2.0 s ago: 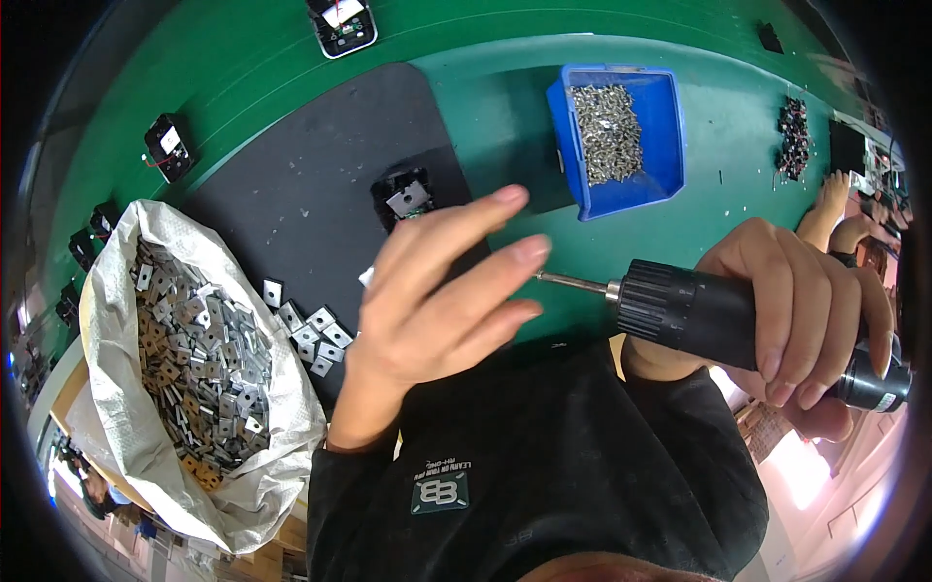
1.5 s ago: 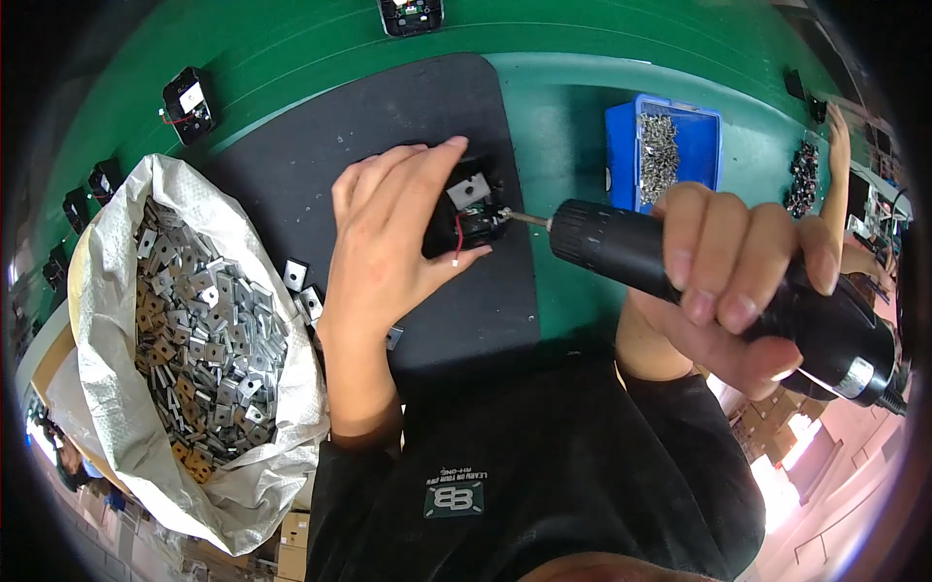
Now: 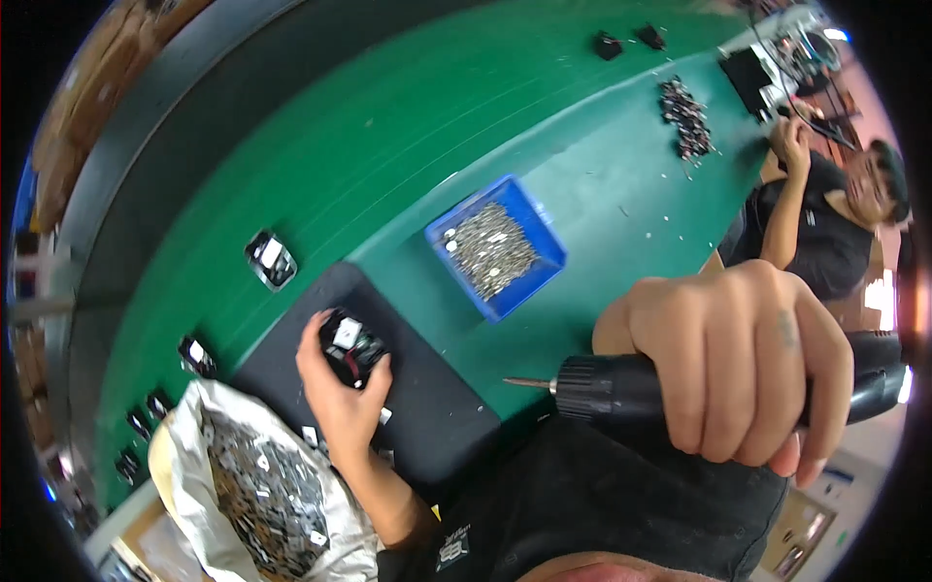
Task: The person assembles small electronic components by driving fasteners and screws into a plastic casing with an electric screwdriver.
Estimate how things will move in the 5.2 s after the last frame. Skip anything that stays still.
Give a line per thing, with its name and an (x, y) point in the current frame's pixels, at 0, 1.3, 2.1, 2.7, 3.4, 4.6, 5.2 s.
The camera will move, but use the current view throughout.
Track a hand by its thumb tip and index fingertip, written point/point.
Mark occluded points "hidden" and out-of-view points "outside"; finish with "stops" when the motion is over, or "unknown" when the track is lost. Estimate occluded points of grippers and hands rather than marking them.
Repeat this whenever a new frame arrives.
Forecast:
black electric screwdriver: (684, 390) outside (648, 74) (578, 196) (612, 260) (613, 267) (603, 260)
black plastic casing with red wire: (351, 348) hidden (387, 139) (387, 139) (387, 139) (387, 139) hidden
black plastic casing with red wire: (607, 45) (575, 51) (340, 250) (391, 362) (391, 362) (391, 362) (385, 377)
small metal plate with hole: (384, 416) (384, 416) (384, 416) (383, 416) (382, 415) (377, 367) (376, 371)
left hand: (377, 359)/(318, 317) (589, 67)/(562, 43) (358, 271)/(323, 225) (359, 392)/(370, 334) (388, 427)/(378, 410) (383, 377)/(368, 377) (381, 375)/(362, 374)
right hand: (786, 477)/(793, 470) (695, 69)/(650, 27) (625, 37)/(599, 1) (540, 207)/(544, 145) (687, 276)/(671, 196) (683, 285)/(670, 203) (678, 277)/(662, 201)

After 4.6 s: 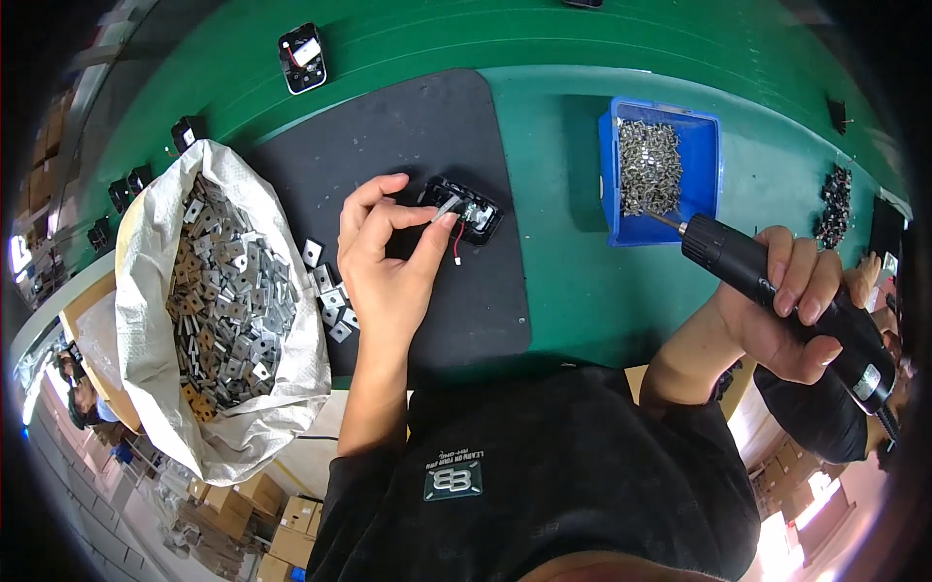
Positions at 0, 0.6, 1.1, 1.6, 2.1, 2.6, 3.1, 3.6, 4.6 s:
black electric screwdriver: (779, 295) (775, 279) (778, 293) (728, 325) (714, 383) (741, 393) (730, 401) (700, 384) (582, 253)
black plastic casing with red wire: (462, 210) (448, 224) (460, 214) (462, 201) (462, 201) (462, 201) (462, 201) (462, 201) (478, 216)
small metal plate with hole: (447, 208) (442, 212) (457, 198) (464, 197) (464, 197) (464, 197) (464, 197) (464, 197) (485, 205)
small silver screw: hidden hidden (631, 207) (561, 256) (536, 310) (556, 303) (564, 321) (537, 312) (433, 198)
left hand: (445, 223)/(429, 215) (443, 220)/(423, 207) (449, 206)/(457, 171) (543, 277)/(533, 236) (553, 322)/(538, 285) (562, 306)/(563, 276) (574, 334)/(577, 294) (548, 330)/(543, 286) (479, 258)/(476, 169)
right hand: (820, 371)/(859, 295) (823, 361)/(856, 287) (833, 400)/(871, 317) (794, 465)/(861, 385) (784, 516)/(839, 453) (800, 513)/(840, 463) (797, 515)/(842, 456) (779, 525)/(849, 450) (644, 390)/(718, 219)

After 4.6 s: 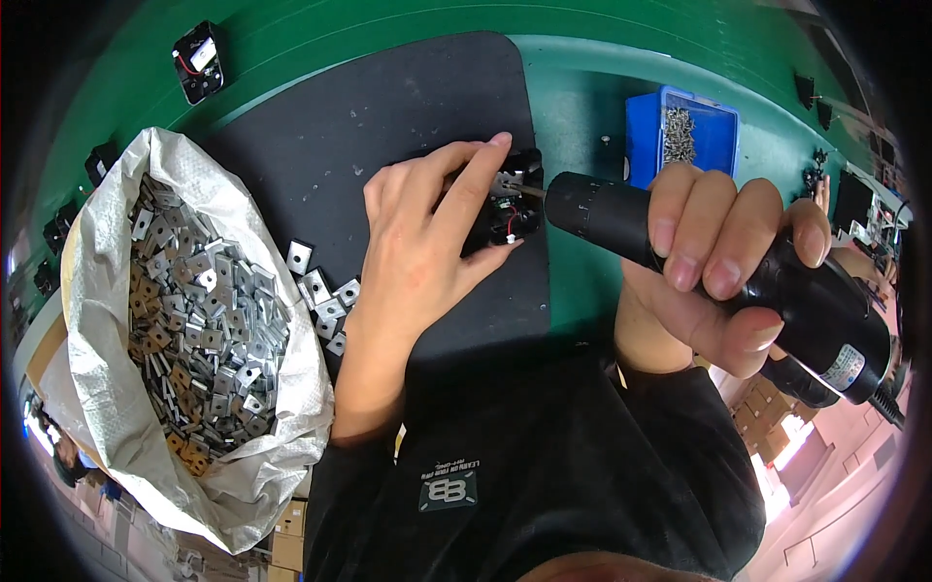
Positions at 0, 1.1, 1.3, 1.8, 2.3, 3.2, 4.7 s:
black electric screwdriver: (699, 259) (692, 249) (697, 244) (697, 278) (798, 306) (890, 405) (868, 317)
black plastic casing with red wire: (504, 198) (504, 198) (506, 196) (503, 200) (497, 193) (554, 104) outside
small metal plate with hole: (505, 185) (508, 186) (510, 185) (510, 185) (491, 177) (561, 81) outside
left hand: (495, 242)/(507, 145) (500, 240)/(514, 146) (502, 240)/(516, 146) (502, 241)/(510, 150) (495, 234)/(496, 137) (554, 144)/(556, 29) (779, 89)/(790, 66)
right hand: (757, 382)/(824, 251) (763, 377)/(823, 257) (764, 367)/(818, 256) (706, 383)/(772, 320) (801, 417)/(867, 359) unknown

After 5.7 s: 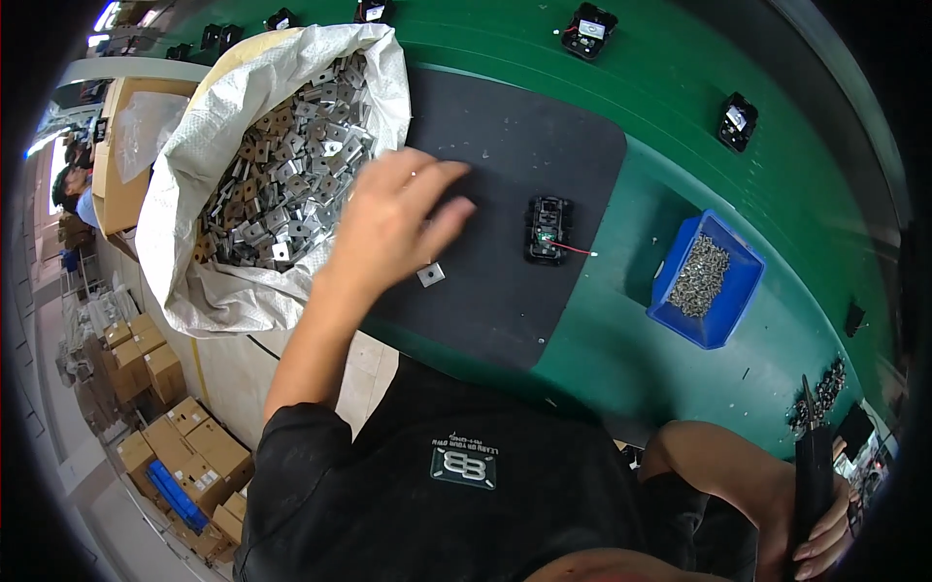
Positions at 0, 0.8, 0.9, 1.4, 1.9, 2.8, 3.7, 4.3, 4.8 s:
black electric screwdriver: hidden (770, 463) (770, 458) (771, 442) (765, 439) (751, 447) (721, 465) (692, 462) (698, 430)
small metal plate with hole: hidden (478, 220) (509, 240) (538, 218) hidden hidden (555, 218) stops
small silver screw: hidden hidden hidden hidden hidden hidden (627, 340) (602, 349) (603, 317)
left hand: (463, 215)/(463, 171) (469, 228)/(467, 213) (496, 243)/(492, 225) (537, 231)/(535, 211) (570, 206)/(595, 157) (633, 226)/(632, 217) (614, 336)/(626, 327) (585, 345)/(597, 335) (578, 340)/(603, 287)

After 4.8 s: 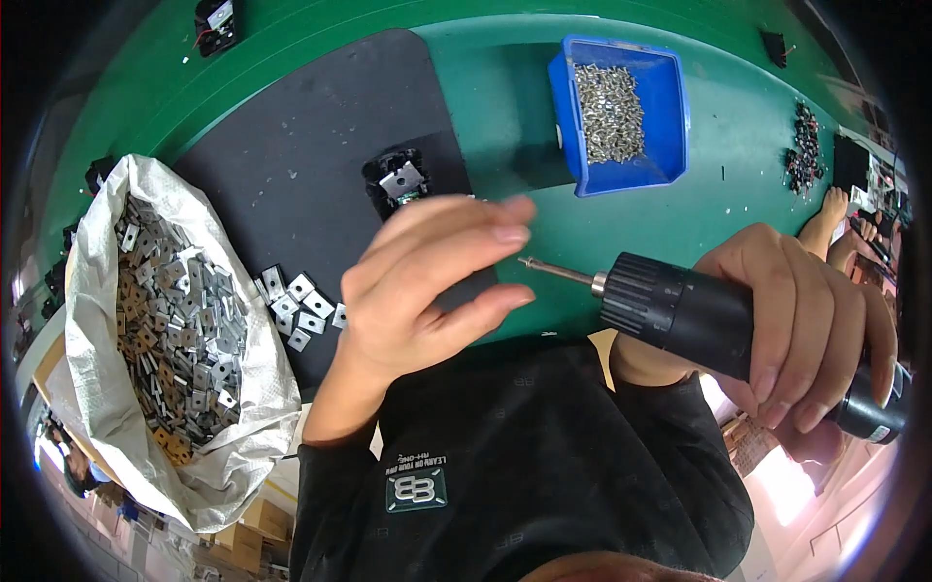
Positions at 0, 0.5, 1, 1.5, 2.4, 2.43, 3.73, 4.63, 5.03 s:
black electric screwdriver: (724, 327) (630, 258) (573, 221) (658, 262) hidden hidden hidden (759, 139) (775, 164)
black plastic casing with red wire: (398, 182) (426, 211) (426, 203) (424, 196) outside outside hidden outside outside
black plastic casing with red wire: (775, 49) (775, 49) (775, 49) (775, 49) (775, 49) (775, 49) outside (398, 171) (398, 171)
small metal plate with hole: (400, 180) (421, 191) (426, 187) (424, 182) outside outside hidden outside outside
small silver screw: (526, 262) (399, 203) hidden hidden hidden hidden hidden hidden hidden
left hand: (520, 295)/(499, 229) (435, 242)/(417, 151) (445, 241)/(430, 153) (440, 238)/(423, 148) outside outside (685, 19)/outside (389, 245)/(375, 178) (352, 324)/(333, 310)
right hand: (797, 472)/(862, 401) (719, 441)/(810, 289) (661, 378)/(699, 170) (595, 382)/(636, 257) unknown

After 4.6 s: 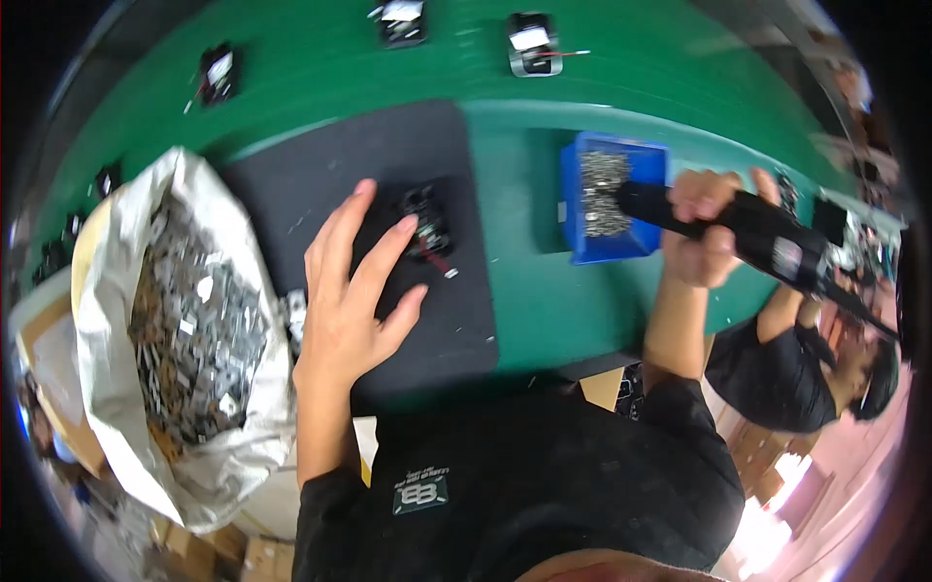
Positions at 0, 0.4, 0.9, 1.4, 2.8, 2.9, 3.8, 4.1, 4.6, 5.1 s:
black electric screwdriver: (728, 226) (741, 245) (742, 280) (743, 278) (750, 317) (754, 318) (752, 364) (740, 448) (627, 577) (660, 518)
small metal plate with hole: hidden (359, 339) (384, 356) (411, 229) (437, 217) (437, 217) (437, 217) (437, 217) (437, 217) hidden
small silver screw: hidden hidden hidden hidden hidden (628, 234) (618, 279) (604, 349) (533, 468) (488, 436)
left hand: (405, 284)/(408, 226) (356, 350)/(342, 334) (380, 363)/(373, 353) (404, 240)/(392, 224) (606, 260)/(619, 238) (606, 258)/(617, 236) (615, 290)/(629, 262) (606, 359)/(610, 341) (538, 456)/(537, 476) (464, 337)/(455, 288)
right hand: (722, 249)/(767, 163) (756, 290)/(781, 216) (792, 323)/(816, 265) (787, 296)/(805, 252) (791, 397)/(824, 341) (794, 396)/(824, 349) (796, 452)/(829, 403) (759, 524)/(807, 481) outside (685, 558)/(765, 530)

